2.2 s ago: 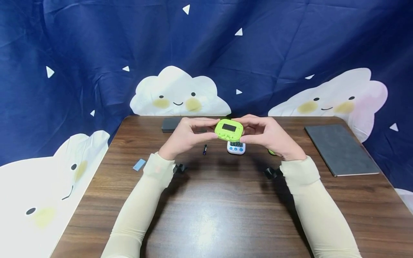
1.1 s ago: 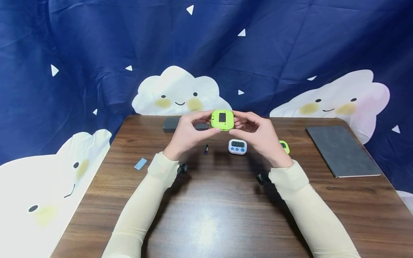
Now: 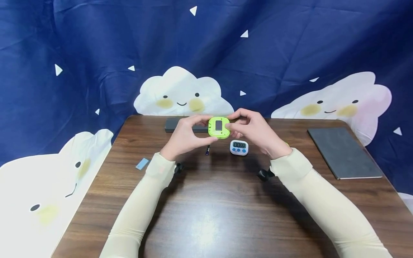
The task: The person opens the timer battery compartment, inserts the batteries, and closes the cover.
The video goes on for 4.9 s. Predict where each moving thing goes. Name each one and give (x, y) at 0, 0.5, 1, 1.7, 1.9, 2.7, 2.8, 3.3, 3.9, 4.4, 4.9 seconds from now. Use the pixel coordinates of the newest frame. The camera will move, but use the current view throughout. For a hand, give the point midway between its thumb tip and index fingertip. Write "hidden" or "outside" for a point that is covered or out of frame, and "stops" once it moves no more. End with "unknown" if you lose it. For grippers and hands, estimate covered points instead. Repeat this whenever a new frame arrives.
green digital timer: (219, 127) (218, 130) (211, 130) (202, 124) (202, 124) (190, 116) (188, 115) (188, 117) (190, 118) stops
green battery cover: (226, 128) (226, 131) (219, 131) (215, 166) stops
small black battery: (208, 150) (208, 150) (208, 150) (208, 150) (208, 150) (207, 150) (207, 150) (207, 149) (200, 117) stops
left hand: (221, 129) (221, 131) (213, 131) (205, 125) (204, 125) (192, 117) (190, 116) (190, 117) (193, 119) stops
right hand: (231, 124) (231, 126) (223, 125) (219, 161) (218, 165) (213, 150) (212, 149) (212, 149) (205, 119) (202, 120) (203, 117)

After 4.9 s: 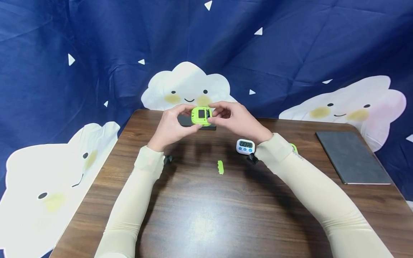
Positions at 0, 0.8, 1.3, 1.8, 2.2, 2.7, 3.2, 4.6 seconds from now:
green battery cover: (221, 167) (221, 167) (221, 167) (221, 166) (220, 166) (221, 163) (221, 113) (213, 118)
right hand: (213, 115) (216, 114) (222, 155) (224, 168) (225, 168) (225, 164) (225, 114) (217, 116)

